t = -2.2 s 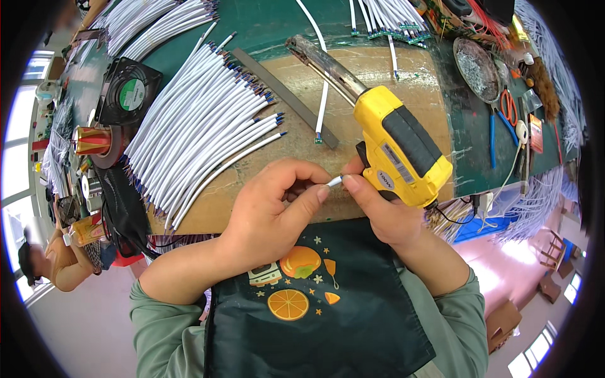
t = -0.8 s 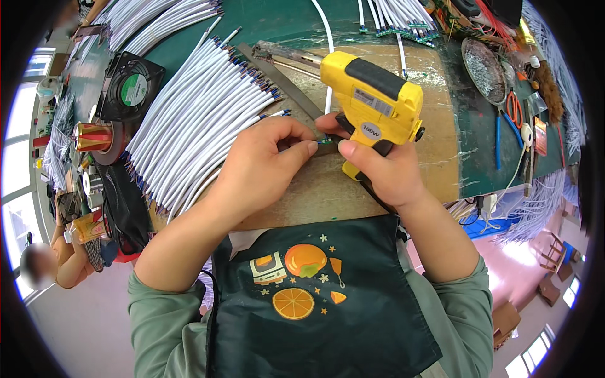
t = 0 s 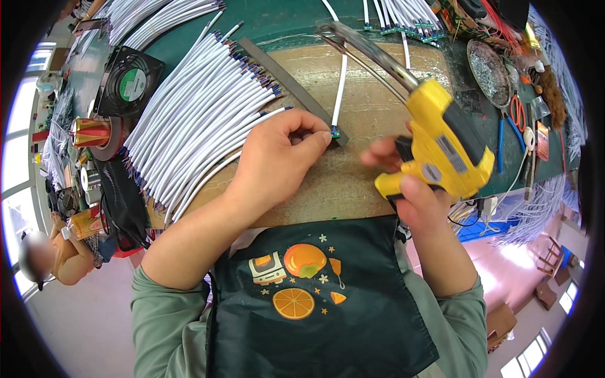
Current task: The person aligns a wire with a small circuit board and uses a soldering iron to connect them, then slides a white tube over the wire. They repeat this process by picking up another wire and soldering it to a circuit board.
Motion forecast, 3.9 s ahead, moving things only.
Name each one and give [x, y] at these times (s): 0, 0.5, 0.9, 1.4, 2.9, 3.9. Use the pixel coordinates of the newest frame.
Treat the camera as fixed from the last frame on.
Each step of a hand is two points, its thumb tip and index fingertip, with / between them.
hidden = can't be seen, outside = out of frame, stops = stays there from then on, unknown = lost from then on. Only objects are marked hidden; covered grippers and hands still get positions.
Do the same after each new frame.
yellow soldering gun: [437, 134] [429, 215] [425, 214] [423, 210] [437, 131] [490, 165]
long white cable with green circuit board: [343, 49] [343, 49] [343, 49] [343, 49] [400, 177] [419, 158]
short white wire with blue tips: [299, 138] [298, 144] [301, 143] [301, 142] [340, 215] [287, 137]
left hand: [326, 138]/[323, 134] [323, 142]/[322, 135] [323, 144]/[319, 138] [323, 142]/[319, 137] [365, 230]/[367, 216] [323, 135]/[320, 135]
right hand: [404, 182]/[403, 119] [399, 249]/[397, 235] [406, 247]/[398, 207] [407, 242]/[398, 211] [409, 173]/[394, 121] [482, 217]/[451, 157]

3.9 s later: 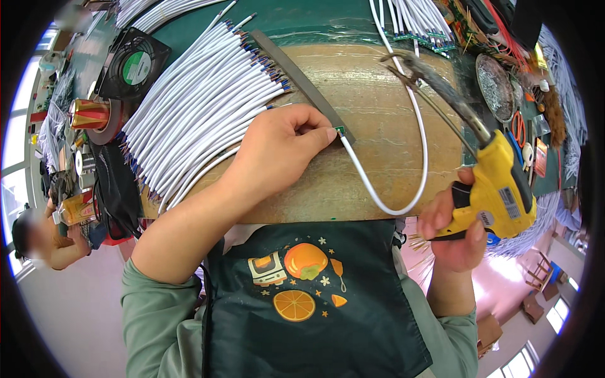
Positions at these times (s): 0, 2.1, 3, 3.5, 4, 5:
yellow soldering gun: [493, 178] [445, 199] [310, 64] [519, 77] [558, 164] [476, 156]
long white cable with green circuit board: [423, 165] [426, 156] [280, 125] outside outside [343, 35]
short white wire with blue tips: [293, 133] hidden hidden [342, 117] [415, 64] [417, 130]
short white wire with blue tips: [216, 161] [216, 161] [216, 161] [216, 161] [216, 161] [283, 131]
left hand: [330, 135]/[327, 135] [333, 136]/[331, 133] [271, 299]/[287, 294] outside [314, 69]/[301, 59] [297, 135]/[290, 127]
right hand: [483, 227]/[455, 167] [438, 240]/[415, 197] [310, 119]/[278, 99] [524, 93]/[493, 57] [556, 184]/[540, 138] [473, 183]/[444, 141]

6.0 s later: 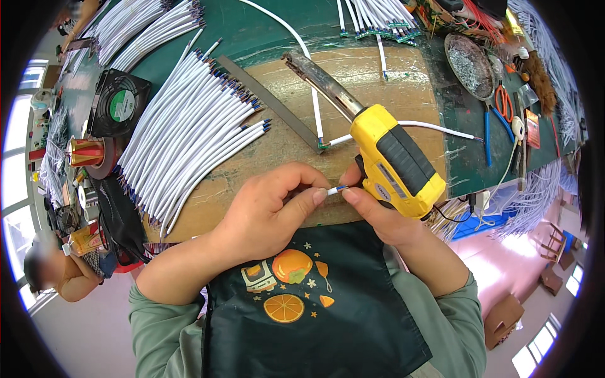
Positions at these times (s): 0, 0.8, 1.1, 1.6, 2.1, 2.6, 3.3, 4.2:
yellow soldering gun: [389, 156] [403, 156] [380, 138] [369, 137] [373, 136] [418, 157] [392, 126] [418, 208]
short white wire with blue tips: [408, 123] [408, 123] [408, 123] [413, 123] [413, 123] [431, 124] [437, 123] [413, 120]
short white wire with blue tips: [331, 191] [195, 212] [194, 210] [282, 153] [289, 148] [294, 144] [287, 147] [292, 139]
left hand: [321, 196]/[318, 191] [305, 164]/[304, 156] [308, 159]/[304, 151] [309, 151]/[303, 146] [307, 150]/[304, 142] [311, 145]/[302, 141] stops
right hand: [348, 193]/[352, 169] [348, 195]/[350, 161] [347, 183]/[351, 136] [342, 180]/[344, 158] [343, 180]/[346, 152] [381, 198]/[380, 142] [364, 168]/[364, 114] [403, 244]/[387, 206]

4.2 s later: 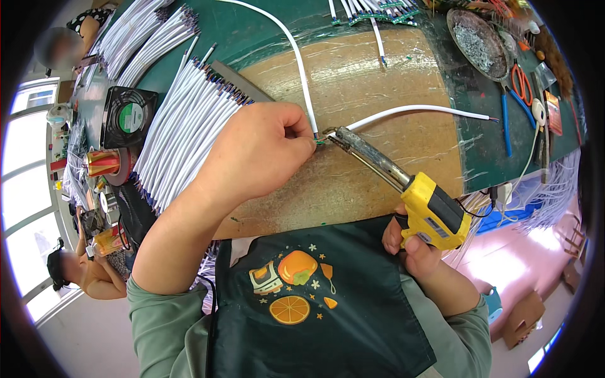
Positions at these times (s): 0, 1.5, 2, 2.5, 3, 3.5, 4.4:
yellow soldering gun: [427, 206] [433, 204] [431, 204] [465, 207] [463, 131] [423, 166] [410, 123]
long white cable with green circuit board: [294, 45] [294, 45] [294, 45] [290, 37] [307, 120] [304, 112] [332, 154]
short white wire with blue tips: [416, 108] [416, 108] [416, 108] [431, 114] [363, 125] [406, 117] [374, 131]
short white wire with blue tips: [290, 138] [291, 139] [289, 142] hidden hidden hidden [282, 151]
left hand: [305, 142]/[300, 143] [305, 143]/[296, 143] [305, 145]/[297, 140] [325, 159]/[325, 150] [321, 143]/[315, 144] [301, 145]/[293, 144] [308, 153]/[303, 151]
right hand: [409, 246]/[395, 204] [419, 241]/[401, 200] [416, 241]/[400, 201] [438, 244]/[426, 194] [430, 169]/[416, 100] [401, 220]/[378, 147] [403, 176]/[368, 114]

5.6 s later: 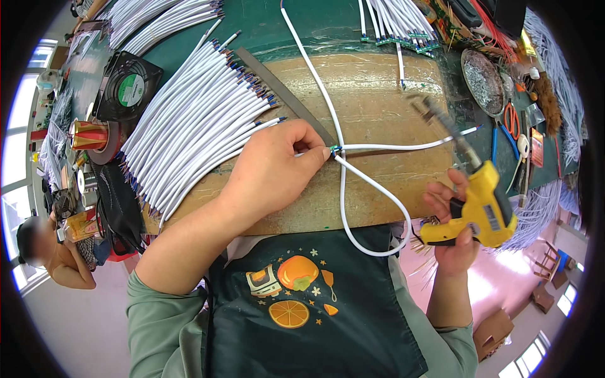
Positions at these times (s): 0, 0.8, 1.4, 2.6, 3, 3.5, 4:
yellow soldering gun: [482, 200] [426, 166] [442, 210] [435, 207] stops
short white wire with blue tips: [411, 147] [380, 145] [413, 146] stops
right hand: [468, 230]/[456, 180] [415, 203]/[393, 147] [435, 247]/[413, 199] [426, 241]/[408, 218] [437, 239]/[411, 204] [429, 239]/[410, 215] [434, 239]/[410, 205]

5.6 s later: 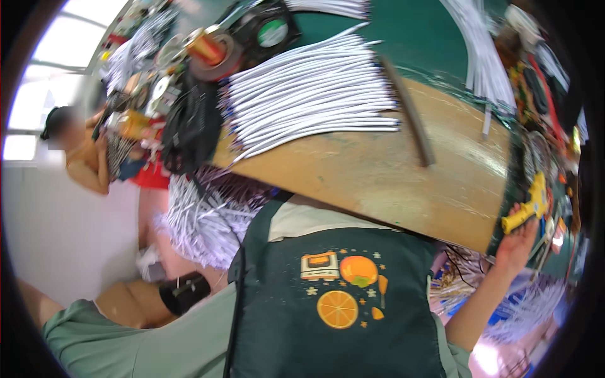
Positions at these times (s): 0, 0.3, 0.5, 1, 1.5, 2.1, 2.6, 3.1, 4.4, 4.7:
yellow soldering gun: [534, 198] [536, 194] [534, 194] [530, 196] [535, 211] [535, 209] [536, 211] [537, 218] [471, 185] [472, 189]
long white cable with green circuit board: hidden hidden hidden hidden [468, 29] [442, 61] [442, 80] stops
short white wire with blue tips: [312, 134] [312, 134] [312, 134] [312, 134] [312, 134] hidden hidden [374, 134] [412, 195] [379, 164]
right hand: [535, 223]/[528, 209] [535, 217]/[527, 206] [533, 217]/[526, 205] [522, 219]/[519, 206] [523, 226]/[519, 215] [523, 224]/[519, 215] [526, 227]/[522, 209] [523, 232]/[526, 207] [430, 202]/[439, 190] [434, 203]/[438, 199]

